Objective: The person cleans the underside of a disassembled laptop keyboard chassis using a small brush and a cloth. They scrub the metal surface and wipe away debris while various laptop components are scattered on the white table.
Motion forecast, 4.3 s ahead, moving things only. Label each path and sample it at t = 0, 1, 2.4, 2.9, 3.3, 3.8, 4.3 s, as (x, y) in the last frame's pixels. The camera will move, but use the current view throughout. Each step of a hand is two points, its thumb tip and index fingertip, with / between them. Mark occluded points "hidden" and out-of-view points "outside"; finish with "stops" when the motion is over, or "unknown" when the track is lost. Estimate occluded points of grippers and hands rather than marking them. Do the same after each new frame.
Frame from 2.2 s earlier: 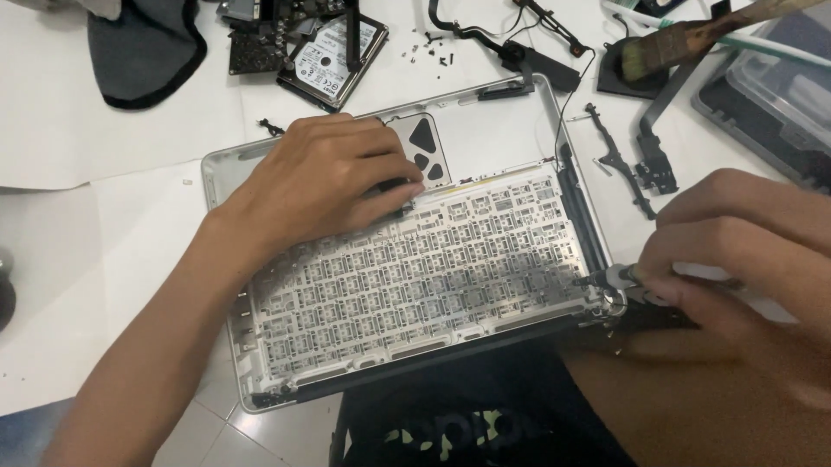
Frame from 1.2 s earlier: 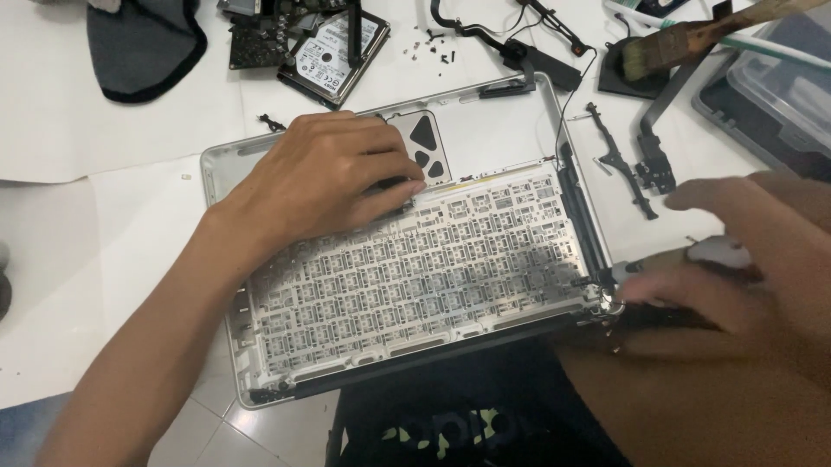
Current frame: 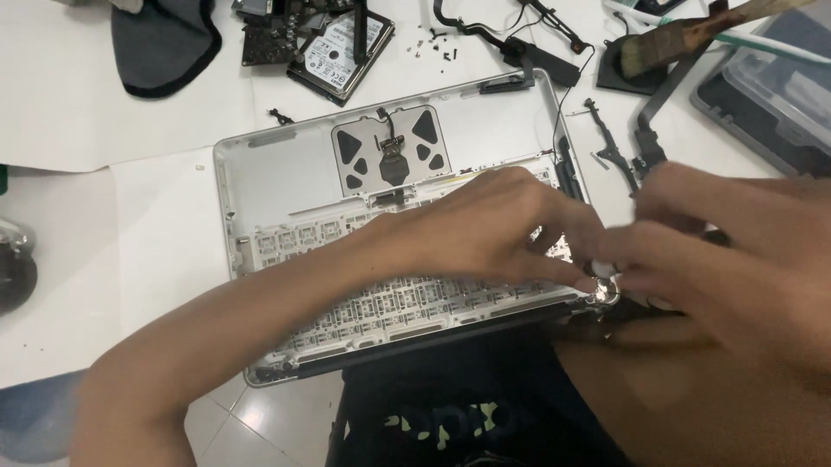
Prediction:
precision screwdriver with white and yellow handle: (617, 267) (619, 263) (663, 198) (646, 202) (645, 206) (637, 264) (618, 276)
left hand: (586, 290)/(598, 265) (568, 284)/(574, 274) (420, 162)/(427, 153) (386, 154)/(387, 147) (385, 153)/(388, 145) (393, 140)/(389, 132) (398, 144)/(390, 140)
right hand: (632, 279)/(595, 237) (618, 247)/(599, 285) (702, 209)/(707, 200) (696, 211)/(690, 215) (690, 218)/(687, 210) (661, 267)/(650, 259) (628, 269)/(623, 273)

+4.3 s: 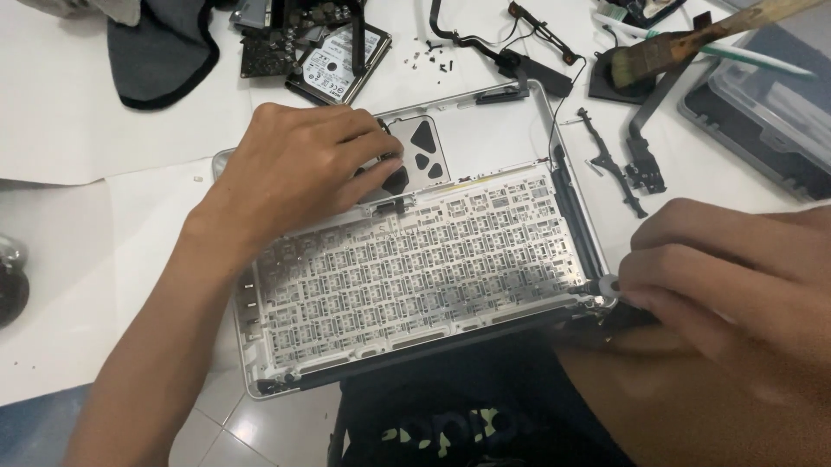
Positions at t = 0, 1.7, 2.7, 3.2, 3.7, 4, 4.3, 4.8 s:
precision screwdriver with white and yellow handle: (623, 287) hidden (627, 304) (600, 295) (616, 289) (619, 299) (618, 294) (622, 281)
left hand: (400, 158)/(392, 153) (415, 228)/(412, 152) (416, 224)/(415, 153) (427, 220)/(420, 157) (567, 303)/(596, 269) (590, 302)/(616, 278) (582, 309)/(603, 294) (580, 307)/(605, 287)

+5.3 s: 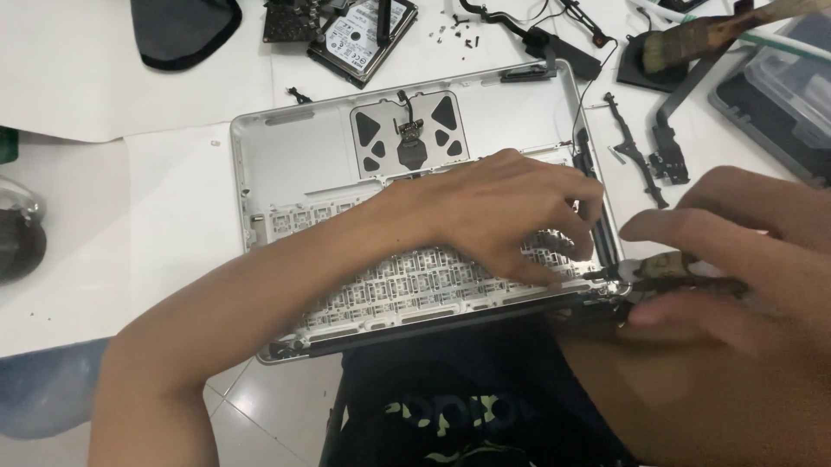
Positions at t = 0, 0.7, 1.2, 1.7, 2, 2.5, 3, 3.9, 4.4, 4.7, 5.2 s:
precision screwdriver with white and yellow handle: (660, 270) (686, 245) (711, 196) (694, 188) (691, 192) (691, 192) (663, 143) (643, 143) (640, 144) (639, 155) (613, 165)
left hand: (564, 289)/(578, 268) (565, 274)/(588, 257) (567, 203)/(565, 198) (419, 146)/(422, 142) (406, 144)/(409, 139) (407, 141)/(410, 131) (424, 152)/(422, 122) (422, 150)/(421, 120) (423, 149)/(421, 120) (435, 154)/(435, 111) (571, 211)/(574, 180)
right hand: (644, 298)/(636, 259) (710, 262)/(685, 235) (758, 201)/(722, 198) (751, 203)/(751, 186) (746, 214)/(737, 206) (746, 207)/(741, 199) (648, 142)/(677, 108) (621, 144)/(645, 115) (622, 158)/(635, 136) (635, 175)/(614, 140) (619, 169)/(606, 137)

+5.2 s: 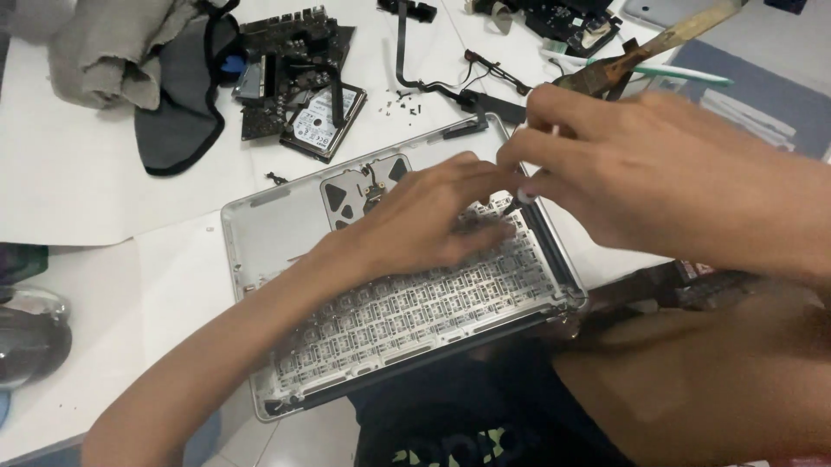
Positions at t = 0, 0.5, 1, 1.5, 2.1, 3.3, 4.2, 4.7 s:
precision screwdriver with white and yellow handle: (535, 185) (534, 197) (539, 171) (527, 194) (537, 191) (549, 184) (600, 193) (627, 192)
left hand: (512, 231)/(513, 203) (526, 227)/(535, 213) (511, 222)/(521, 214) (491, 221)/(506, 218) (497, 222)/(505, 216) (501, 222)/(503, 216) (376, 196)/(374, 188) (373, 192)/(368, 197)
right hand: (540, 188)/(524, 163) (539, 184)/(509, 161) (517, 195)/(511, 135) (539, 220)/(495, 172) (541, 215)/(504, 174) (554, 186)/(532, 173) (625, 215)/(622, 214) (658, 193)/(647, 175)

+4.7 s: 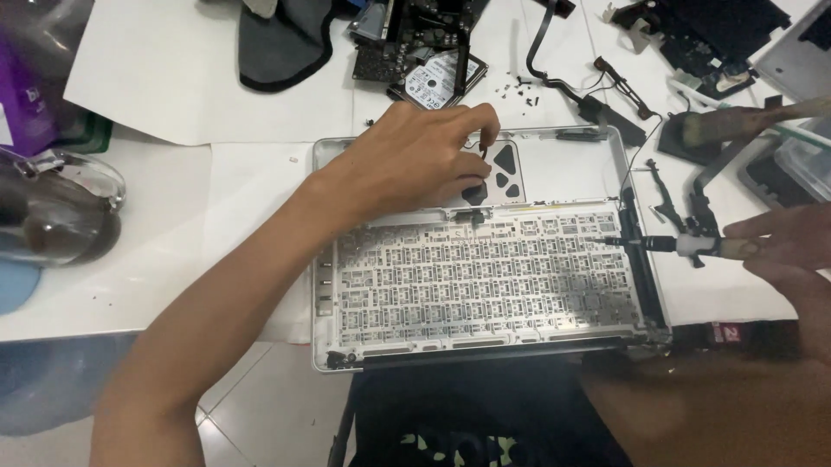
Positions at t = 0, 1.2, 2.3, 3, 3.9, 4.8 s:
precision screwdriver with white and yellow handle: (704, 246) outside (657, 94) stops
wooden-handled paintbrush: (763, 118) (763, 118) (768, 120) (737, 221) (707, 263) (697, 275)
left hand: (480, 176)/(471, 179) (485, 183)/(498, 157) (491, 175)/(493, 162) (490, 172)/(498, 153) (509, 290)/(523, 246) (508, 304)/(521, 245)
right hand: (744, 257)/(736, 236) outside (745, 137)/(765, 94) (739, 242)/(736, 206) (653, 270)/(631, 247) (640, 270)/(622, 239)

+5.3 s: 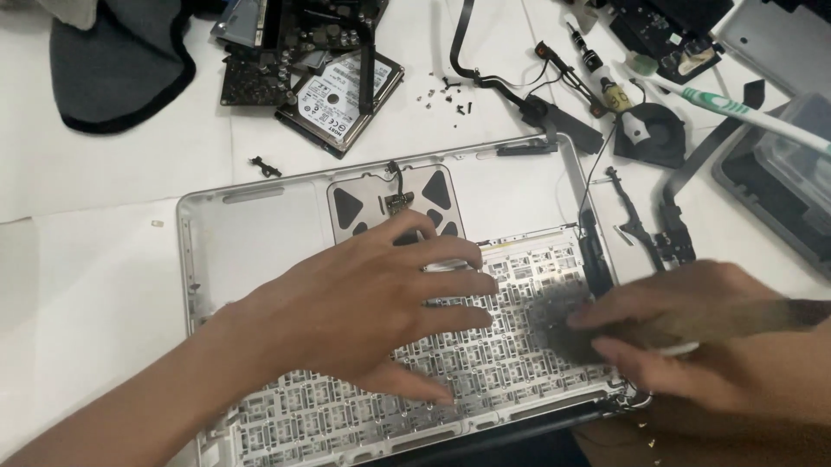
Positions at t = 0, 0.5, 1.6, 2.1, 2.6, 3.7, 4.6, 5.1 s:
wooden-handled paintbrush: (682, 324) (657, 307) (663, 247) (615, 258) (670, 226) (605, 331) (601, 374) (579, 354)
left hand: (456, 401)/(484, 324) (456, 403)/(487, 323) (457, 407)/(493, 326) (463, 411)/(494, 328) (543, 318)/(531, 281) (563, 211)/(555, 216) (575, 218)/(552, 213) (580, 215)/(554, 213)
right hand: (600, 343)/(572, 307) (598, 307)/(567, 278) (607, 266)/(592, 241) (591, 288)/(608, 298) (630, 256)/(639, 255) (592, 353)/(626, 362) (611, 384)/(624, 352) (586, 384)/(604, 355)

